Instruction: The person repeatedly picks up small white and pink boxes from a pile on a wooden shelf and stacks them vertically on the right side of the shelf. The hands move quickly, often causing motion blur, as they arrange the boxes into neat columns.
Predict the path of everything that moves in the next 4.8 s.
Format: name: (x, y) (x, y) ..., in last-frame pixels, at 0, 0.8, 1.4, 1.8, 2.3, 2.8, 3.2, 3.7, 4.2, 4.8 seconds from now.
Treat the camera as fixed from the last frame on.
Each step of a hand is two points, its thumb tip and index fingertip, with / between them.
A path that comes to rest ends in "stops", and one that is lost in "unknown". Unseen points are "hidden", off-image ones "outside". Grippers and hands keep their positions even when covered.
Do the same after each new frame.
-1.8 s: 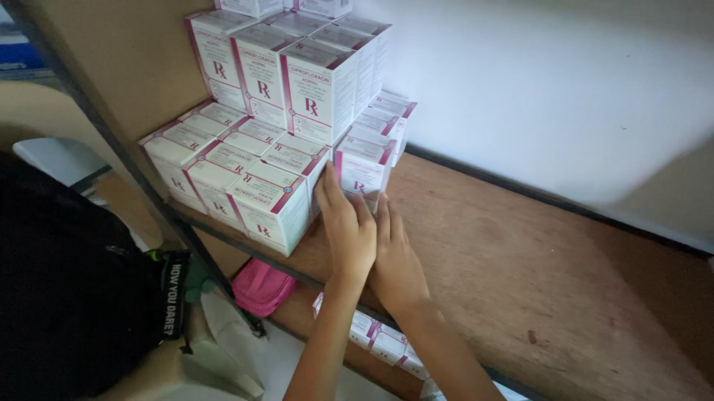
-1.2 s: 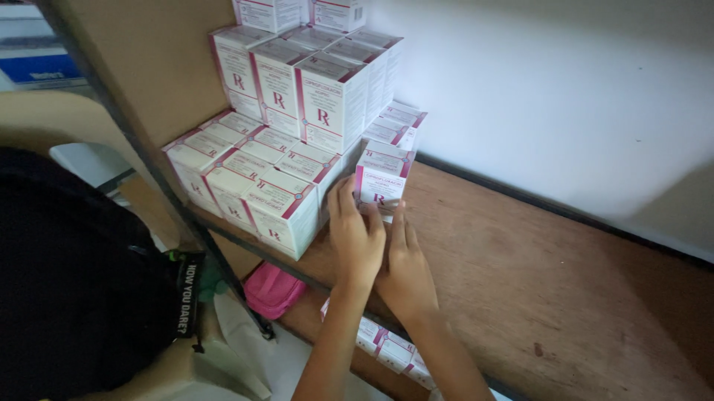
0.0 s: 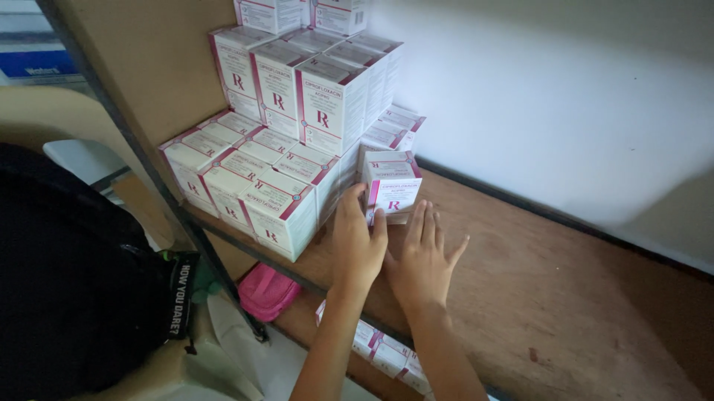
white and pink medicine box: (392, 187) (390, 186) (388, 185) (388, 184) (386, 189) (417, 197) (455, 211) (563, 242) outside outside
left hand: (378, 208)/(361, 184) (378, 210)/(363, 186) (380, 210)/(366, 186) (381, 209)/(365, 184) (395, 209)/(375, 184) (424, 227)/(410, 198) (468, 260)/(457, 212) (621, 314)/(597, 251) outside outside
right hand: (382, 246)/(427, 203) (387, 240)/(426, 198) (393, 243)/(425, 200) (392, 242)/(424, 200) (395, 241)/(423, 205) (429, 240)/(456, 222) (480, 262)/(512, 242) (614, 315)/(669, 292) outside outside

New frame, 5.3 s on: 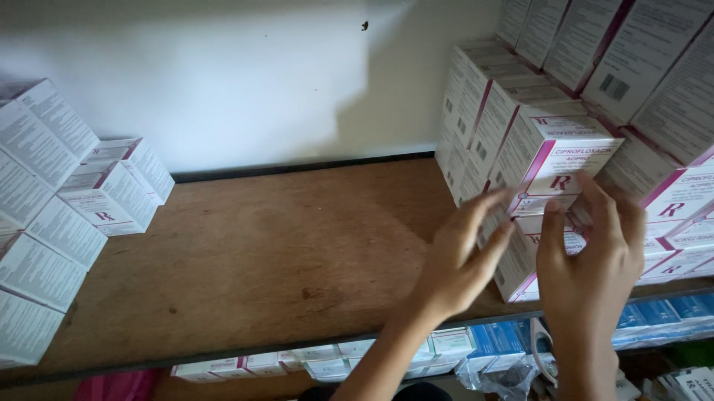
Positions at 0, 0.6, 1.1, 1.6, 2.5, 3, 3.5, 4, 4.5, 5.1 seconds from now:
white and pink medicine box: (22, 327) (22, 327) (22, 327) (22, 327) outside (36, 298) (176, 247) (363, 216) (588, 204) (605, 199)
left hand: (512, 227)/(502, 188) (456, 248)/(458, 213) (129, 255)/(148, 239) outside outside outside (98, 310)/(71, 277) (308, 290)/(281, 237) (548, 293)/(533, 226) (570, 278)/(558, 228)
right hand: (560, 203)/(586, 175) (514, 208)/(521, 185) (286, 247)/(283, 233) (50, 339)/(40, 323) outside outside (126, 307)/(167, 239) (355, 275)/(399, 218) (590, 268)/(628, 219) (607, 281)/(670, 243)

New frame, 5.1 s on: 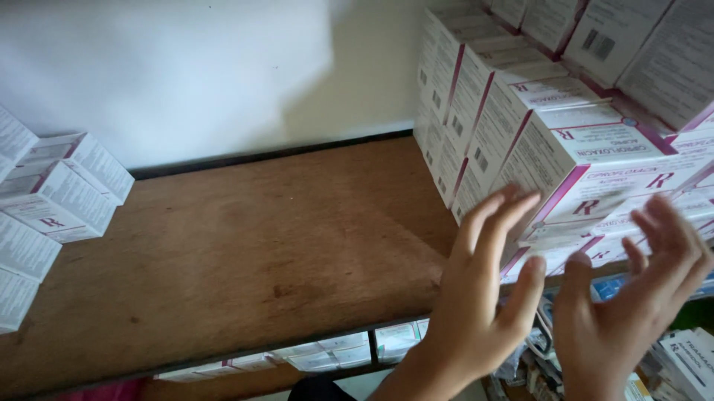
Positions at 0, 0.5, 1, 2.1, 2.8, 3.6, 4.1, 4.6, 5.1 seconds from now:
white and pink medicine box: outside outside outside outside outside outside outside outside (86, 197)
left hand: (541, 258)/(529, 205) (538, 281)/(524, 212) (524, 285)/(499, 221) outside outside outside outside outside (47, 264)/outside
right hand: (585, 257)/(650, 214) (569, 260)/(602, 203) (583, 259)/(613, 229) (170, 306)/(149, 286) outside outside outside outside (127, 275)/(128, 209)

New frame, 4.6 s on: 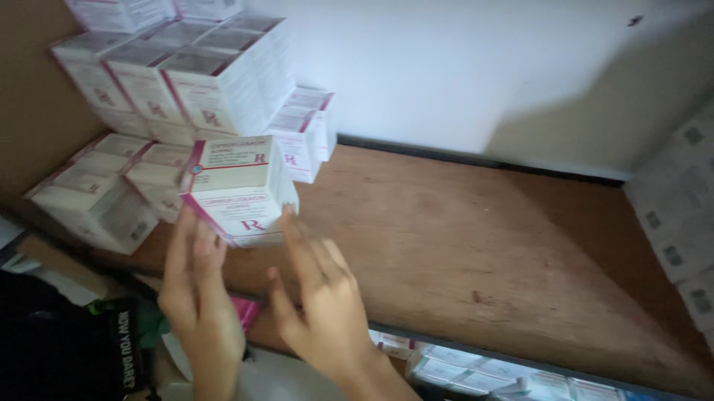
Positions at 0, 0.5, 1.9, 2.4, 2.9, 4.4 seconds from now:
white and pink medicine box: (240, 189) (454, 165) outside outside outside outside
left hand: (201, 244)/(188, 209) (423, 219)/(383, 166) outside outside outside (197, 240)/(203, 219)
right hand: (276, 276)/(291, 210) (470, 253)/(506, 191) outside outside outside (615, 117)/(617, 120)

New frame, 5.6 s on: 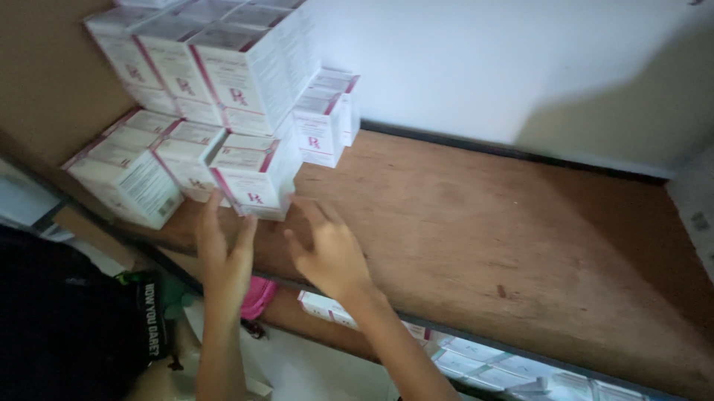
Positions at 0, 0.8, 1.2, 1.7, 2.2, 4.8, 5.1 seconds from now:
white and pink medicine box: (257, 175) (267, 176) (288, 179) (384, 192) (523, 200) outside outside
left hand: (251, 217)/(219, 192) (258, 222)/(228, 187) (281, 227)/(267, 195) (382, 240)/(366, 204) (524, 258)/(502, 213) outside outside
right hand: (291, 233)/(292, 195) (265, 249)/(292, 193) (288, 229)/(309, 189) (386, 244)/(421, 188) (531, 260)/(585, 204) outside unknown

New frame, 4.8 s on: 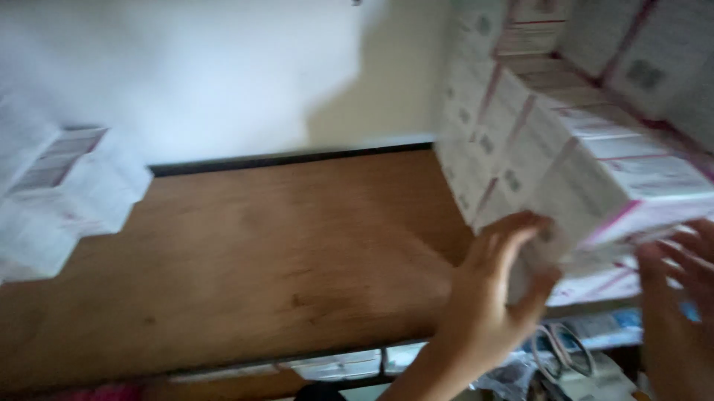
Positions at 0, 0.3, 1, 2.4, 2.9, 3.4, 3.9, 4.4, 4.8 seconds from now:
white and pink medicine box: outside outside outside outside outside outside outside (145, 237) (282, 220)
left hand: (554, 273)/(533, 231) (412, 282)/(409, 248) outside outside outside outside outside (120, 328)/(71, 284) (258, 292)/(222, 242)

